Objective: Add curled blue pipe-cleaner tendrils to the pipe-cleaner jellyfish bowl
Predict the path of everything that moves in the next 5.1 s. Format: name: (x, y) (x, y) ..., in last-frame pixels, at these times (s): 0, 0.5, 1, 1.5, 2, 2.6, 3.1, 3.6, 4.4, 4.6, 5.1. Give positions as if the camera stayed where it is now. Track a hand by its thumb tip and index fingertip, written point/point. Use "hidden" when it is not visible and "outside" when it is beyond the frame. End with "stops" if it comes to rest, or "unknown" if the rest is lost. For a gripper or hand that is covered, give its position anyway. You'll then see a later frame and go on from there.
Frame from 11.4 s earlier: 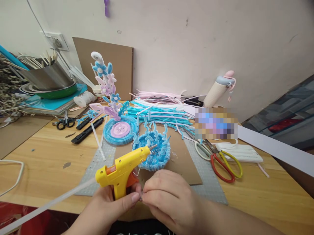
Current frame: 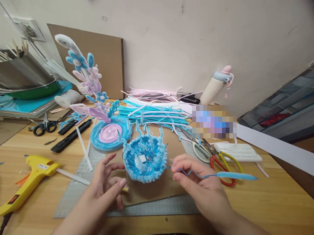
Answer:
blue pipe-cleaner jellyfish bowl: (145, 159) (148, 158) (152, 159) (153, 162) (153, 165) (152, 165) (147, 159) stops
thin blue pipe-cleaner tendril: (212, 176) (221, 190) (207, 196) (184, 211) (178, 206) (186, 212) (235, 204) outside outside outside outside
left hand: (127, 173)/(117, 154) (139, 162)/(132, 151) (143, 166)/(135, 152) (146, 173)/(136, 157) (148, 175)/(135, 159) (148, 178)/(134, 159) (138, 167)/(131, 157) (159, 229)/(175, 228) (171, 219)/(189, 231) (178, 216)/(193, 234) (176, 208)/(187, 216)
right hand: (174, 173)/(174, 176) (177, 175)/(175, 178) (175, 177)/(171, 179) (175, 185)/(167, 186) (171, 185)/(165, 189) (171, 186)/(165, 191) (183, 180)/(178, 180) (180, 196)/(169, 196) (199, 215)/(200, 220) (201, 214)/(195, 218) (200, 211)/(188, 206)

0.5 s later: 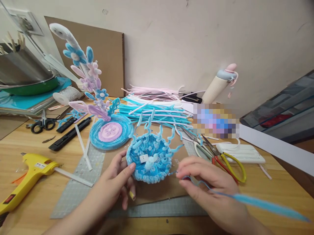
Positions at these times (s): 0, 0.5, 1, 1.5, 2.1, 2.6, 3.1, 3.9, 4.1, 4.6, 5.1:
blue pipe-cleaner jellyfish bowl: (149, 159) (153, 160) (155, 163) (154, 166) (153, 166) (148, 159) stops
thin blue pipe-cleaner tendril: (228, 196) (211, 201) (187, 216) (180, 210) (189, 216) (243, 211) outside outside outside outside outside
left hand: (140, 162)/(133, 151) (144, 167)/(136, 152) (147, 174)/(136, 157) (150, 176)/(136, 159) (149, 180)/(134, 159) (139, 168)/(131, 157) outside (175, 228)/outside (183, 224)/outside (181, 215)/(193, 225) (167, 209)/(179, 228)
right hand: (180, 177)/(178, 181) (178, 179)/(173, 182) (178, 188)/(170, 188) (173, 187)/(167, 191) (172, 189)/(166, 193) (186, 183)/(181, 183) (184, 201)/(172, 202) (206, 224)/(209, 232) (209, 224)/(204, 229) (206, 219)/(194, 214) outside

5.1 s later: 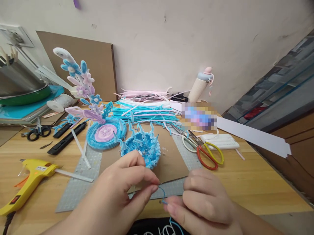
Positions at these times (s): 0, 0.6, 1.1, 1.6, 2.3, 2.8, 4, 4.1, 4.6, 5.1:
thin blue pipe-cleaner tendril: (171, 219) (181, 205) (183, 208) (173, 202) (182, 215) (173, 180) (168, 175) (168, 175) (164, 180) (164, 179)
left hand: (151, 179)/(159, 189) (146, 181)/(150, 191) (145, 181)/(150, 189) (148, 183)/(152, 191) (146, 185)/(152, 191) (119, 158)/(115, 153) (136, 160)/(128, 152) (136, 161)/(128, 152) (135, 162)/(129, 152) (134, 163)/(127, 152)
right hand: (174, 198)/(171, 211) (172, 197)/(169, 197) (169, 207)/(167, 207) (177, 211)/(176, 213) (175, 203)/(166, 207) (165, 163)/(157, 166) (165, 165)/(158, 165) (164, 165)/(157, 165) (161, 166)/(154, 167) (160, 166)/(155, 168)

